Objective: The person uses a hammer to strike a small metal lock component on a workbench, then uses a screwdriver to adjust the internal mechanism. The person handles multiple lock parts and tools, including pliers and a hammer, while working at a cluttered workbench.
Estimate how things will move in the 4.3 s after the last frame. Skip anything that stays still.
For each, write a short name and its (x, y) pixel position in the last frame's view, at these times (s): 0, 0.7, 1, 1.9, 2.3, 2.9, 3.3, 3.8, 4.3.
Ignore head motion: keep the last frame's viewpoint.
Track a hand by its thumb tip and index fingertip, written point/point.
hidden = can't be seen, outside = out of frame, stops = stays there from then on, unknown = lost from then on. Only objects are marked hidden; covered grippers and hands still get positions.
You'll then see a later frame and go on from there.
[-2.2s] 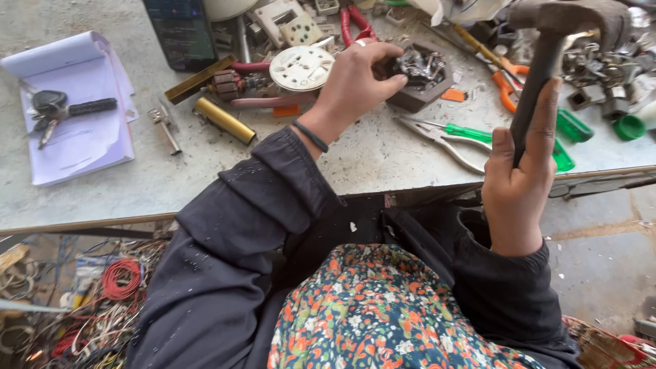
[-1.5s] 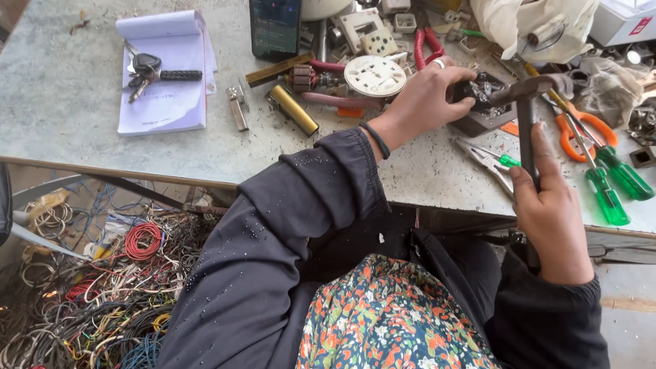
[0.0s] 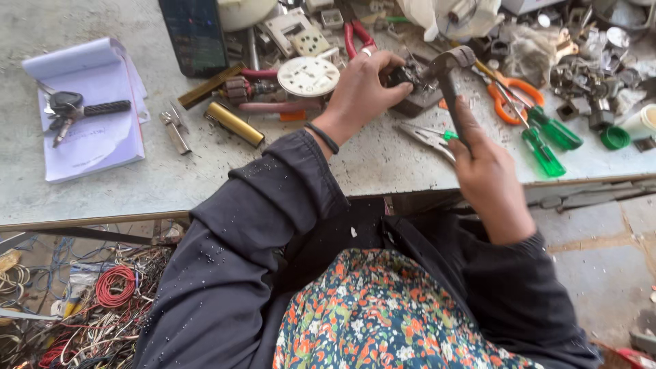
claw hammer with dark handle: (454, 100) (453, 85) (470, 78) (469, 72) (502, 54) (454, 87) (457, 100) (493, 100) (496, 120)
small black lock component with metal parts: (404, 76) (412, 72) (414, 74) (414, 73) (413, 70) (411, 70) (410, 72) (394, 40) (379, 39)
left hand: (411, 84)/(401, 61) (413, 83)/(404, 58) (410, 85)/(401, 62) (410, 83)/(400, 58) (408, 81)/(398, 57) (411, 78)/(401, 54) (410, 82)/(401, 54) (396, 54)/(389, 22) (382, 45)/(374, 18)
right hand: (451, 135)/(465, 85) (454, 126)/(463, 95) (464, 122)/(482, 79) (461, 115)/(474, 68) (473, 108)/(495, 63) (452, 125)/(464, 74) (456, 141)/(472, 96) (495, 127)/(496, 91) (420, 88)/(427, 84)

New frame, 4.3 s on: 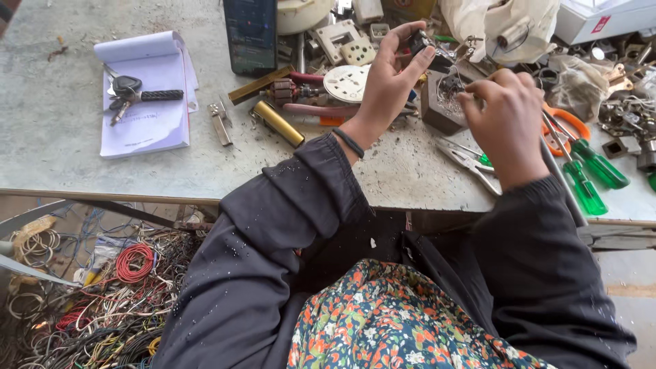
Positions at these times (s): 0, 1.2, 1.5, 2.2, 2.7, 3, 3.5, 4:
small black lock component with metal parts: (427, 48) (426, 64) (426, 61) (412, 44) (419, 45) stops
left hand: (431, 54)/(425, 28) (428, 69)/(431, 37) (421, 55)/(423, 30) (401, 40)/(406, 19) (408, 40)/(414, 26) stops
right hand: (463, 100)/(471, 97) (516, 72)/(512, 64) (483, 87)/(481, 65) (472, 82)/(473, 76) (469, 89)/(486, 73) (473, 87)/(483, 69) (473, 91)/(479, 86) (474, 94)/(479, 91)

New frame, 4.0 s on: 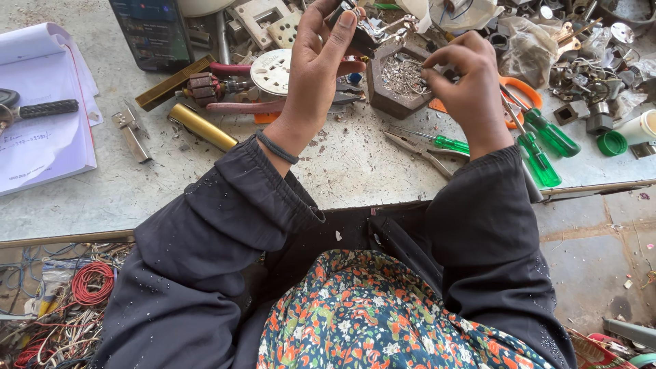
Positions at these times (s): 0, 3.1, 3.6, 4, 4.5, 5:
small black lock component with metal parts: (359, 29) hidden hidden hidden (425, 62) (414, 79)
left hand: (345, 22)/outside (418, 106)/(416, 119) unknown
right hand: (428, 72)/(433, 69) (427, 215)/(424, 205) (566, 213)/(561, 209) (597, 352)/(597, 353) (502, 210)/(509, 193) (499, 144)/(515, 122)

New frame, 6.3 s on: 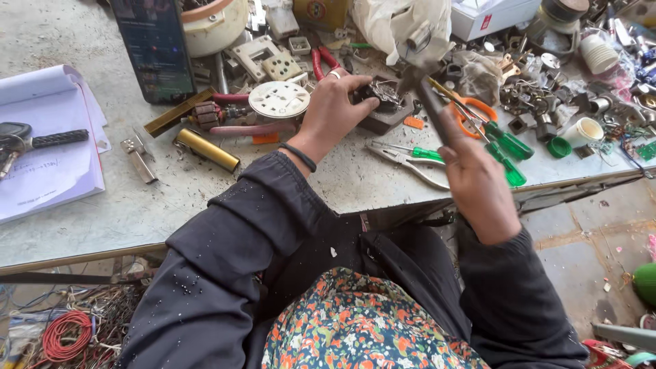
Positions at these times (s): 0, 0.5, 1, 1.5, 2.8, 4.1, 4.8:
claw hammer with dark handle: (435, 113) (457, 82) (418, 115) (448, 108) (433, 115) (417, 112) (416, 116)
right hand: (442, 150)/(449, 111) (450, 140)/(466, 104) (436, 160)/(439, 121) (445, 154)/(456, 116) (436, 153)/(443, 115) (428, 152)/(431, 118) (428, 152)/(431, 114)

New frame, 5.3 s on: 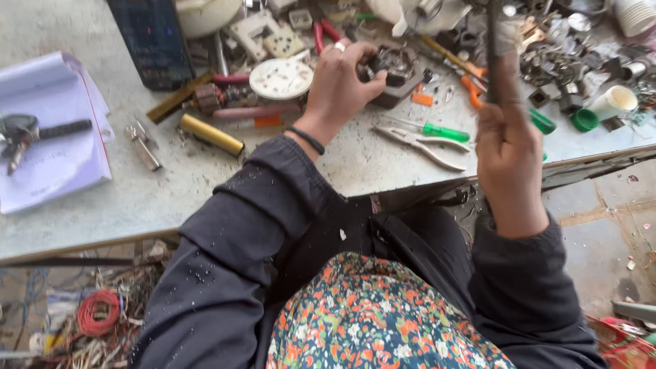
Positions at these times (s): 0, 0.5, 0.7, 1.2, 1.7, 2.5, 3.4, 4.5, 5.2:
claw hammer with dark handle: (494, 56) (429, 86) (458, 59) (440, 91) (452, 82) (482, 58) (478, 112) stops
small black lock component with metal parts: (382, 67) (380, 63) (382, 65) (384, 65) (384, 64) (381, 64) (373, 51) (430, 121) (421, 118)
left hand: (382, 73)/(372, 53) (381, 74)/(371, 54) (380, 73)/(369, 54) (381, 72)/(371, 50) (381, 70)/(368, 51) (375, 77)/(367, 54) (356, 46)/(370, 35) (400, 103)/(404, 100) (403, 121)/(412, 103)
right hand: (477, 110)/(495, 78) (450, 119)/(451, 93) (460, 114)/(471, 75) (445, 127)/(456, 86) (453, 135)/(461, 95) (475, 125)/(483, 98) (429, 123)/(431, 106) (448, 119)/(430, 109) (428, 124)/(427, 103)

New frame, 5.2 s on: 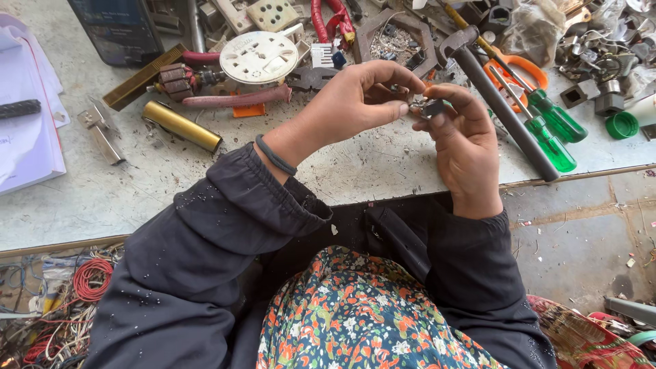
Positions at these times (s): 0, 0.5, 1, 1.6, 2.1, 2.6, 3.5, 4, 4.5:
small black lock component with metal parts: (430, 108) (421, 108) (416, 106) (421, 104) (426, 114) (430, 117) (421, 118) (425, 112) (427, 111)
left hand: (407, 111)/(421, 88) (415, 113)/(419, 79) (409, 86)/(419, 74) (411, 83)/(415, 74) (411, 109)/(415, 93) (420, 116)/(410, 101) (407, 104)/(425, 93) (404, 87)/(408, 83) (418, 123)/(404, 99)
right hand: (438, 116)/(440, 90) (413, 124)/(420, 103) (411, 128)/(437, 92) (409, 124)/(431, 87) (410, 124)/(430, 93) (408, 122)/(427, 97) (407, 129)/(424, 99) (417, 125)/(435, 101) (420, 125)/(439, 99)

